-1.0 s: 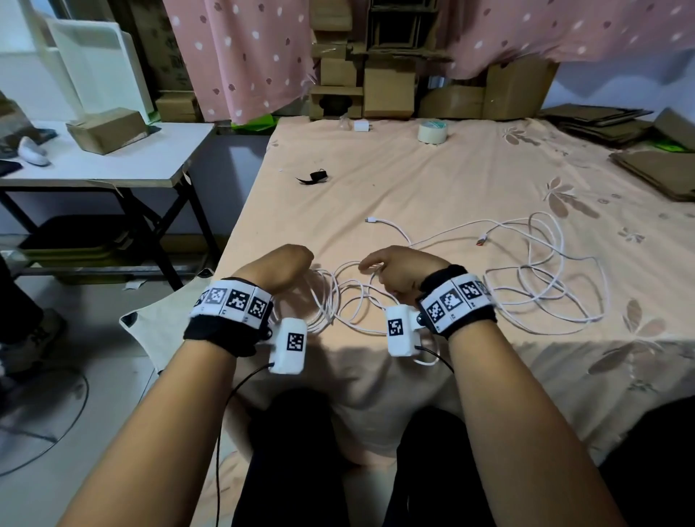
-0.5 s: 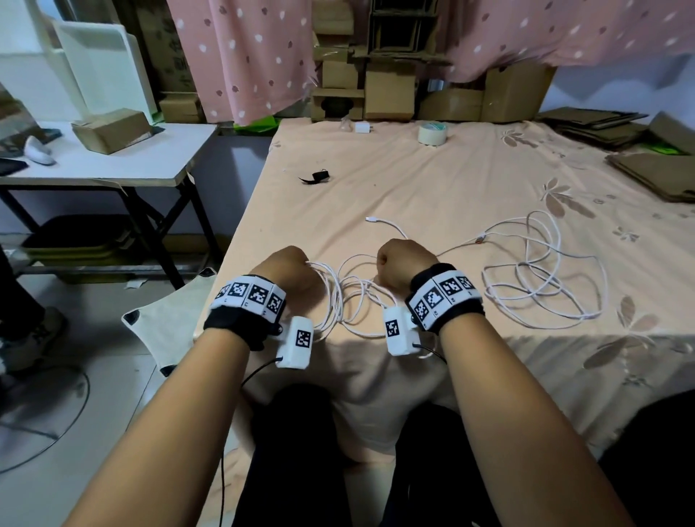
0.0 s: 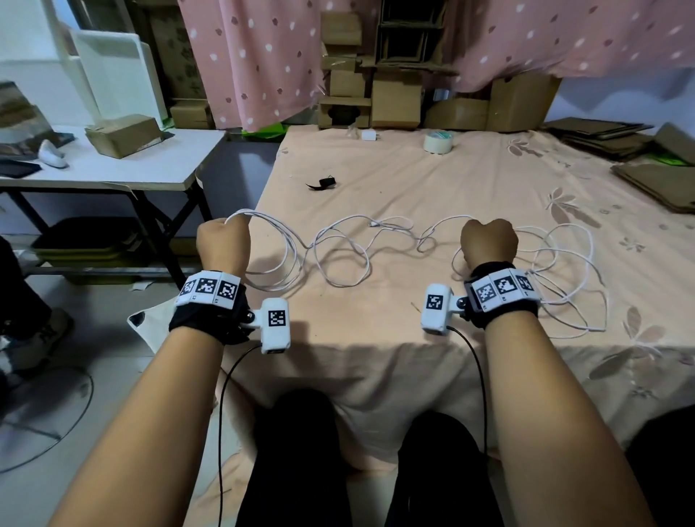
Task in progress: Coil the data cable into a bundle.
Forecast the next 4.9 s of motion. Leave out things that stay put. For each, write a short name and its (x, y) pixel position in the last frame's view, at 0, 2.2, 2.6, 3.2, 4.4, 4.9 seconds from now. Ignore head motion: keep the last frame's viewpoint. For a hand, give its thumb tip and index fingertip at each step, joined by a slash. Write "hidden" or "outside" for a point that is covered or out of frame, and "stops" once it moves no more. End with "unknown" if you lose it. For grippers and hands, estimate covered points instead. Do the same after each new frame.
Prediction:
white data cable: (364, 239) (394, 235) (302, 232) (288, 233) (310, 278) (309, 289)
left hand: (247, 227)/(239, 235) (185, 201)/(198, 230) (215, 184)/(215, 220) (191, 191)/(198, 226) (275, 234)/(260, 264) (300, 262)/(284, 259)
right hand: (474, 228)/(472, 240) (468, 239)/(467, 228) (345, 246)/(338, 227) (340, 258)/(338, 260) (329, 271)/(321, 263) (338, 287)/(329, 278)

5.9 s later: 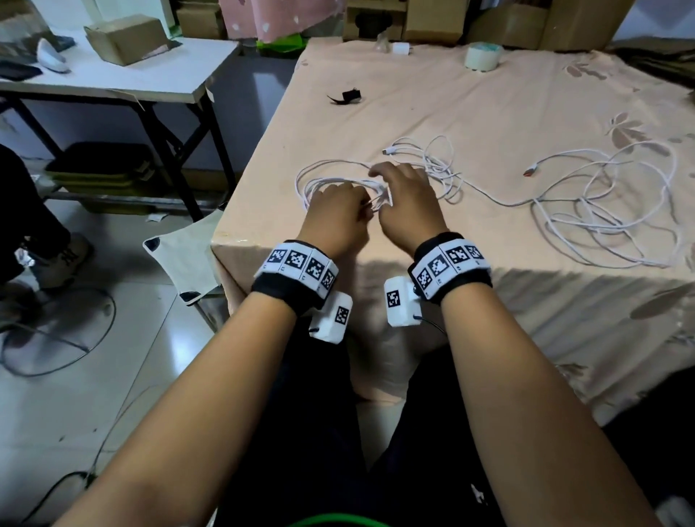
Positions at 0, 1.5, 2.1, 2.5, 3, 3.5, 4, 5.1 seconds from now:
white data cable: (375, 190) (412, 164) (412, 165) (406, 169) (392, 174) (384, 188) (378, 177) (360, 181)
left hand: (367, 214)/(360, 216) (359, 212)/(359, 212) (367, 209)/(361, 213) (352, 212)/(350, 213) (338, 214)/(343, 214) (319, 214)/(318, 201) (366, 204)/(361, 206) (359, 205)/(348, 215)
right hand: (388, 206)/(370, 188) (373, 209)/(369, 209) (382, 204)/(374, 207) (396, 208)/(388, 215) (396, 200)/(388, 203) (404, 189)/(406, 195) (380, 204)/(378, 196) (370, 211)/(356, 202)

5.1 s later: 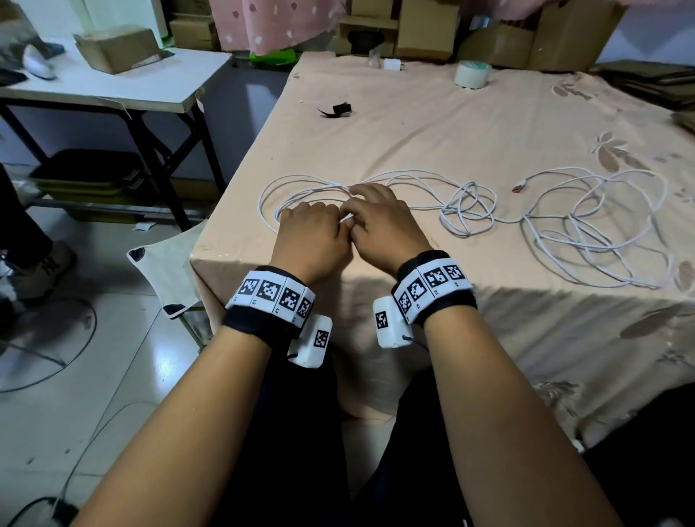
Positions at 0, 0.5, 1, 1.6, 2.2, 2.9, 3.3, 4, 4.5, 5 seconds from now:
white data cable: (347, 196) (346, 182) (326, 172) (313, 171) (338, 208) (338, 184) (337, 173) (307, 161) (304, 178) (308, 164)
left hand: (346, 220)/(335, 231) (326, 180)/(304, 201) (296, 123)/(255, 118) (267, 110)/(221, 106) (321, 138)/(314, 160) (324, 138)/(351, 139) (332, 130)/(355, 139) (231, 117)/(226, 128) (239, 137)/(231, 151) (235, 102)/(216, 135)
right hand: (358, 226)/(344, 217) (370, 211)/(378, 168) (367, 205)/(379, 212) (398, 177)/(388, 183) (408, 150)/(404, 158) (347, 142)/(348, 146) (356, 180)/(366, 189) (405, 193)/(443, 180) (441, 117)/(438, 121) (359, 201)/(364, 208)

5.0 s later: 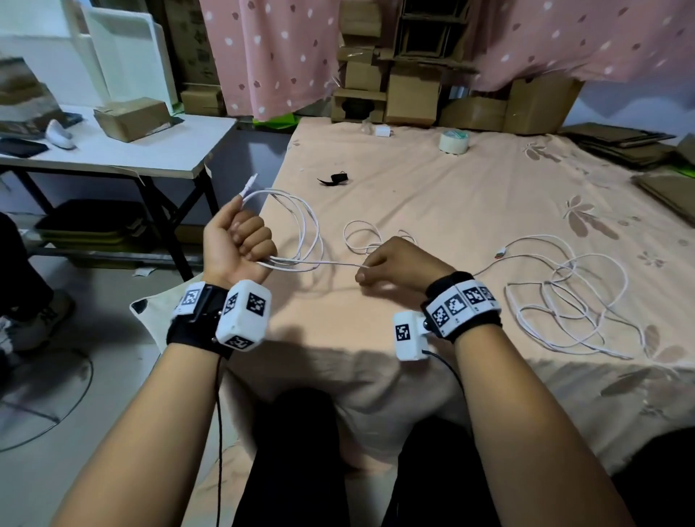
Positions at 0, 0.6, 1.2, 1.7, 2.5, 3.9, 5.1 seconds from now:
white data cable: (313, 250) (343, 272) (350, 270) (348, 274) (319, 260) (278, 251) (297, 257)
left hand: (251, 202)/(234, 232) (367, 260)/(369, 282) (376, 298)/(371, 306) (382, 272)/(385, 295) (307, 208)/(321, 220) (213, 213)/(215, 225) (258, 184)/(232, 226)
right hand: (358, 278)/(362, 283) (362, 260)/(360, 256) (377, 269)/(382, 273) (370, 250)/(373, 248) (346, 257)/(350, 244) (452, 254)/(464, 254) (438, 224)/(433, 225)

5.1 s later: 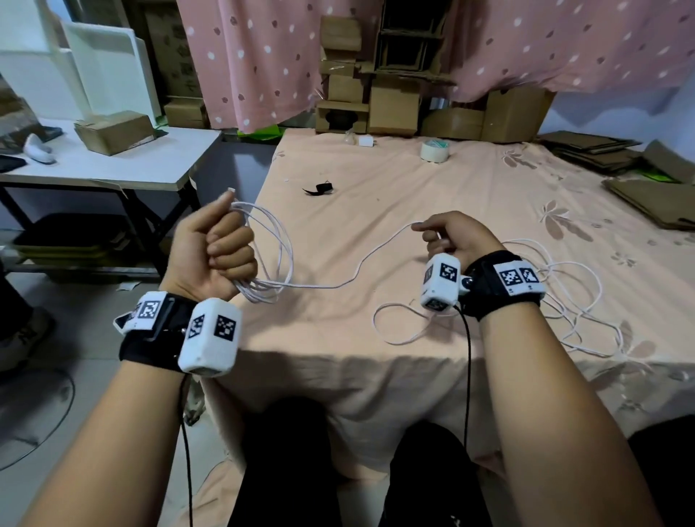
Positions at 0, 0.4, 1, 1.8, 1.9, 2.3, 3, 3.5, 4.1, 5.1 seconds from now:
white data cable: (282, 266) (314, 295) (301, 269) (335, 292) (330, 288) (307, 272) (293, 268) (331, 285) (287, 260) (292, 264)
left hand: (242, 196)/(217, 238) (329, 239)/(355, 261) (245, 209)/(246, 227) (335, 242)/(354, 251) (317, 239)/(348, 245) (257, 223)/(259, 236) (267, 219)/(256, 235) (318, 223)/(354, 238) (241, 192)/(244, 215) (238, 210)/(243, 224)
right hand: (420, 231)/(416, 232) (358, 217)/(348, 216) (366, 300)/(363, 303) (336, 235)/(335, 245) (329, 246)/(324, 254) (331, 293)/(353, 285) (435, 226)/(430, 233) (325, 257)/(330, 270) (391, 284)/(397, 295) (354, 287)/(351, 291)

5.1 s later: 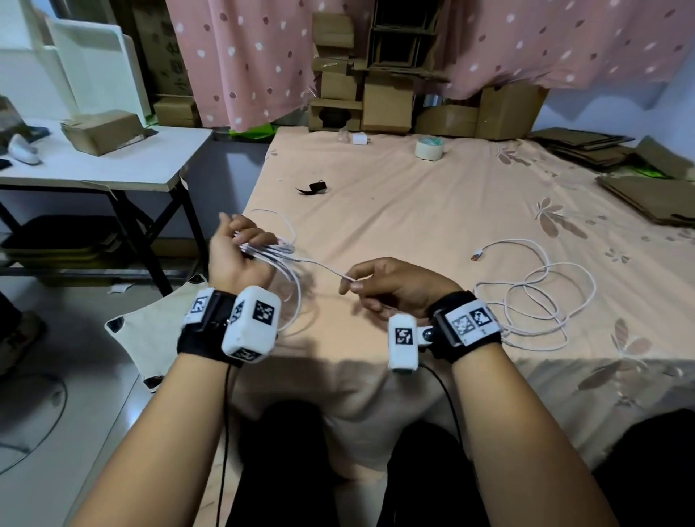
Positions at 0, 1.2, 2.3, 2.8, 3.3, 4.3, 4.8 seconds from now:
white data cable: (285, 266) (335, 273) (310, 261) (300, 262) (294, 258) (265, 244) (289, 245)
left hand: (228, 211)/(233, 226) (331, 227)/(316, 254) (300, 212)/(309, 222) (309, 224)/(309, 237) (292, 210)/(291, 227) (199, 182)/(202, 222) (258, 180)/(248, 217)
right hand: (348, 288)/(345, 292) (355, 264)/(374, 272) (334, 281)/(337, 268) (323, 267)/(350, 299) (396, 255)/(415, 232) (344, 268)/(330, 286) (321, 279)/(337, 294)

